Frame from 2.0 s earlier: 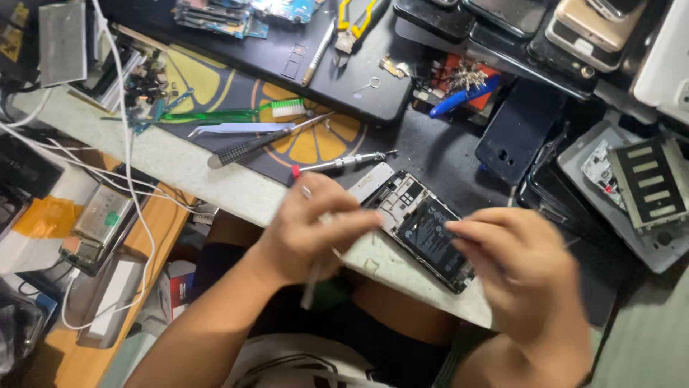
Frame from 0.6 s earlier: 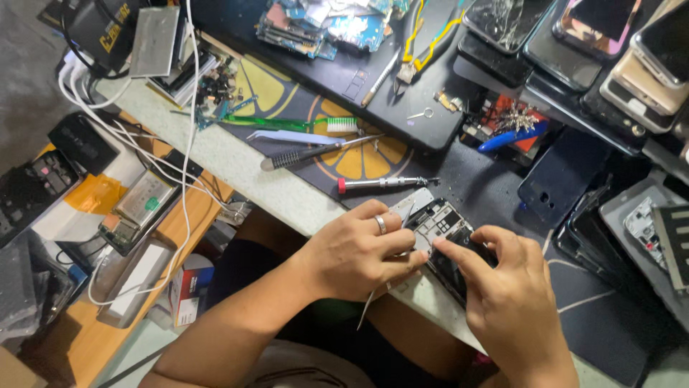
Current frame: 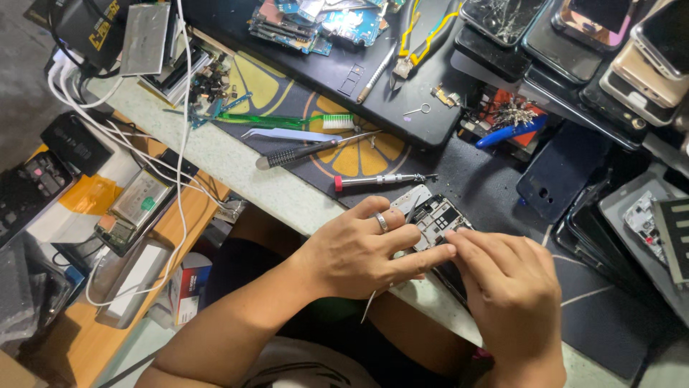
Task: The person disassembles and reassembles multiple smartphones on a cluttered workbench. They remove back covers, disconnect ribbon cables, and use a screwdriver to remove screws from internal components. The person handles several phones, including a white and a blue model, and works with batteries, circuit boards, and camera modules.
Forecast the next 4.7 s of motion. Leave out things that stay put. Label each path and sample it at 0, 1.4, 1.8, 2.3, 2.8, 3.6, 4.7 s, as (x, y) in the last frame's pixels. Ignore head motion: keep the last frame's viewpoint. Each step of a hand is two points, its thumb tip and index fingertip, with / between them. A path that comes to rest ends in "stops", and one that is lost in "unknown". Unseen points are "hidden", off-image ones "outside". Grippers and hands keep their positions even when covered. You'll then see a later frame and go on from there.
opened smartphone with black battery: (450, 244) (446, 243) (444, 245) (444, 244) (452, 259) (452, 259) (662, 183)
thin metal pry tool: (388, 264) (381, 265) (383, 266) (385, 265) (365, 280) (363, 242) (380, 255)
left hand: (422, 279)/(454, 248) (417, 283)/(444, 252) (416, 285)/(438, 249) (419, 279)/(432, 245) (411, 262)/(431, 237) (387, 235)/(402, 223) (404, 219)/(403, 211)
right hand: (458, 255)/(453, 236) (447, 255)/(454, 236) (445, 251)/(449, 236) (446, 253)/(445, 238) (486, 269)/(488, 246) (461, 293)/(493, 232) (630, 232)/(677, 193)

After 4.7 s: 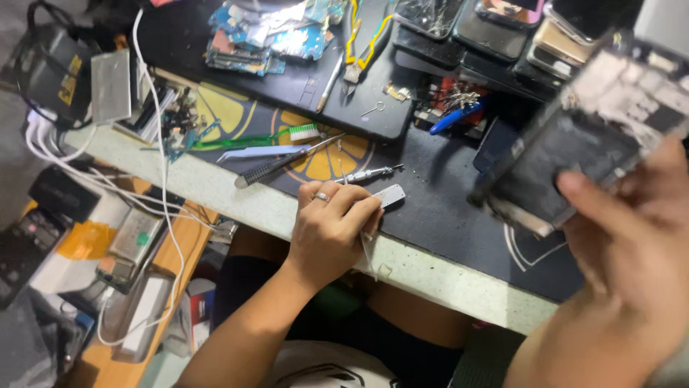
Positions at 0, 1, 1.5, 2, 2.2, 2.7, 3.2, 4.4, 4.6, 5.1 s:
opened smartphone with black battery: (587, 138) (489, 128) (493, 126) (495, 123) (493, 122) (489, 121) (488, 121) (485, 121) (497, 113) (499, 107)
thin metal pry tool: (364, 246) (378, 192) (372, 184) (359, 194) (350, 188) (349, 195) (355, 200) (352, 175) (384, 196) (360, 208)
small silver bottom cover strip: (386, 197) (400, 132) (401, 141) (414, 161) (413, 163) (418, 163) (417, 159) (420, 177) (419, 232) (423, 203)
left hand: (381, 209)/(377, 202) (408, 158)/(395, 137) (413, 162)/(395, 142) (414, 167)/(401, 138) (409, 172)/(402, 127) (411, 169)/(403, 128) (412, 165)/(401, 127) (402, 174)/(391, 160) (414, 220)/(413, 207) (404, 194)/(409, 182)
right hand: (570, 185)/(604, 144) (468, 158)/(502, 115) (475, 151)/(502, 114) (472, 152)/(509, 107) (470, 156)/(510, 108) (452, 168)/(506, 104) (441, 177)/(504, 103) (448, 168)/(502, 106) (454, 159)/(514, 100) (461, 153)/(519, 91)

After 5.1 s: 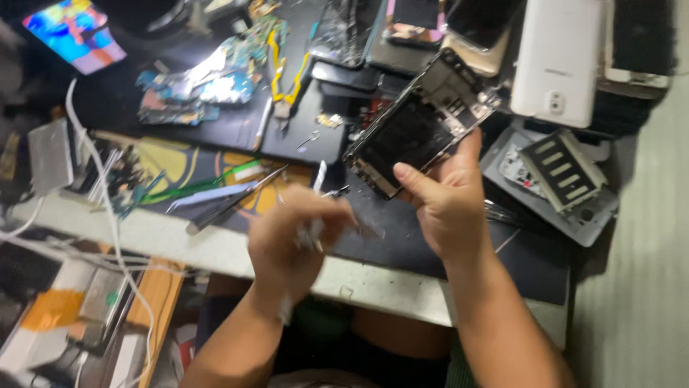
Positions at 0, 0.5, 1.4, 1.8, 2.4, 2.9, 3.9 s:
opened smartphone with black battery: (421, 124) (405, 130) (394, 133) (393, 138) (470, 116) (409, 272) (383, 276)
thin metal pry tool: (305, 239) (296, 214) (285, 216) (294, 220) (314, 231) hidden hidden
small silver bottom cover strip: (364, 224) (360, 188) (350, 190) (354, 201) (432, 185) (441, 333) (413, 316)
left hand: (347, 219)/(347, 208) (338, 173)/(331, 166) (330, 171)/(331, 158) (341, 186)/(341, 182) (348, 220)/(347, 194) (345, 232)/(347, 222) (524, 216)/(521, 202)
right hand: (396, 171)/(437, 107) (382, 194)/(420, 111) (362, 214)/(408, 129) (361, 216)/(408, 126) (449, 163)/(480, 110) (447, 294)/(438, 264) (386, 278)/(383, 245)

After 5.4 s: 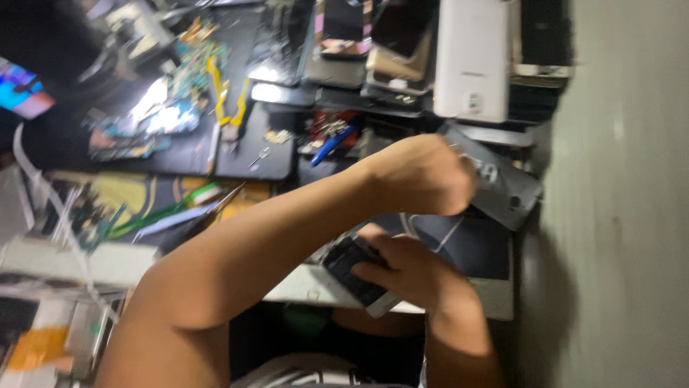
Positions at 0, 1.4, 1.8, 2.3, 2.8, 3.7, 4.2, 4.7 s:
opened smartphone with black battery: (357, 267) (354, 242) (348, 246) (350, 247) (351, 246) (371, 252) (374, 262) (374, 272)
small silver bottom cover strip: (383, 304) (368, 291) (359, 294) (361, 296) (359, 289) (365, 299) (371, 305) (373, 311)
silver inner cover with camera lens: (478, 172) (328, 217) (328, 219) (336, 214) (341, 218) (370, 223) (373, 232) (367, 245)
left hand: (453, 179)/(442, 180) (303, 218)/(319, 198) (302, 224)/(319, 200) (307, 217)/(317, 195) (317, 219)/(320, 199) (360, 240)/(357, 227) (357, 243)/(358, 232) (364, 239)/(361, 239)
right hand: (359, 271)/(354, 239) (361, 236)/(356, 208) (372, 218)/(354, 210) (377, 215)/(362, 214) (384, 215)/(364, 209) (405, 200)/(387, 206) (387, 226)/(390, 215) (396, 218)/(390, 220)

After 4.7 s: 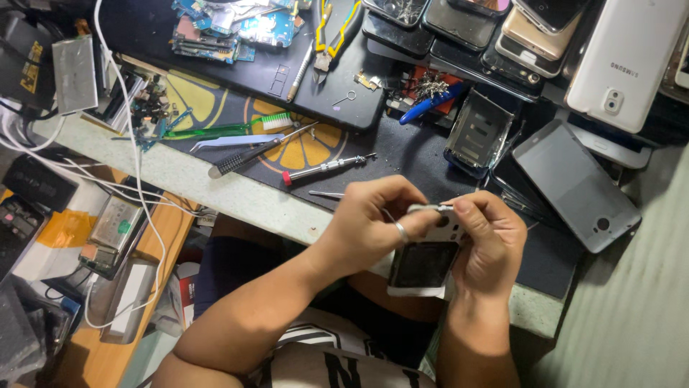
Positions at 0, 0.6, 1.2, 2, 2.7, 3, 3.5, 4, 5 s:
opened smartphone with black battery: (426, 252) (440, 255) (449, 247) (402, 216) (406, 228) (405, 227) (396, 226) (405, 228) (374, 215)
thin metal pry tool: (328, 195) (328, 195) (353, 199) (294, 156) (284, 156) stops
small silver bottom cover strip: (416, 291) (451, 292) (462, 293) (443, 283) (426, 273) (416, 278) (420, 277) (424, 275) hidden
silver inner cover with camera lens: (435, 223) (432, 224) (442, 211) (386, 193) (391, 191) (391, 192) (388, 192) (390, 191) hidden
grey Huawei back cover: (576, 185) (576, 185) (576, 185) (576, 185) (576, 185) (576, 185) (576, 185) (576, 185) (417, 225)
left hand: (431, 217)/(426, 215) (416, 234)/(408, 220) (334, 201)/(341, 193) (272, 168)/(269, 162) (365, 229)/(375, 208) (364, 232)/(374, 207) (367, 229)/(372, 216) (364, 225)/(370, 214) (371, 226)/(361, 187)
right hand: (464, 204)/(455, 206) (459, 225)/(454, 218) (442, 218)/(455, 177) (377, 227)/(374, 200) (414, 215)/(430, 175) (415, 206)/(416, 173) (391, 211)/(394, 176) (429, 208)/(431, 183) (446, 214)/(445, 201)

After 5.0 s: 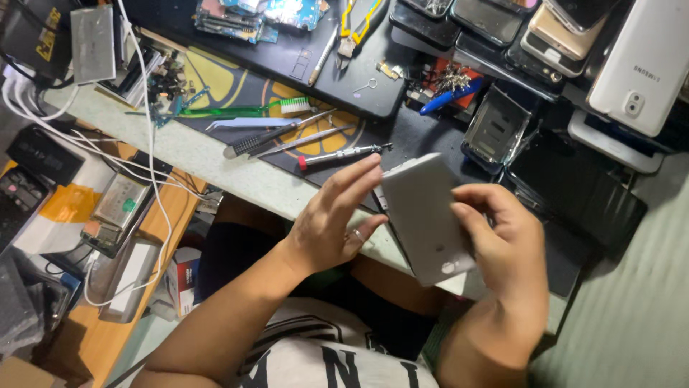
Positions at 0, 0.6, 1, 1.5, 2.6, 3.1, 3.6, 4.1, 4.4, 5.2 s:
opened smartphone with black battery: (388, 205) (388, 205) (388, 205) (433, 213) (503, 102) (461, 126) (451, 156) (506, 130) (518, 109) (612, 159)
grey Huawei back cover: (426, 219) (423, 227) (408, 217) (359, 158) (509, 97) (464, 123) (452, 154) (506, 129) (518, 108) (610, 163)
left hand: (382, 217)/(377, 176) (390, 232)/(441, 209) (365, 236)/(407, 187) (361, 216)/(325, 137) (498, 156)/(464, 61) (441, 80)/(440, 50) (452, 95)/(439, 103) (467, 122)/(468, 113) (460, 108)/(463, 100) (498, 187)/(514, 157)
right hand: (456, 209)/(455, 197) (468, 201)/(455, 184) (451, 219)/(453, 186) (418, 214)/(445, 182) (602, 128)/(512, 53) (523, 104)/(487, 75) (497, 101)/(479, 101) (590, 95)/(557, 95) (553, 106)/(524, 101) (661, 186)/(585, 145)

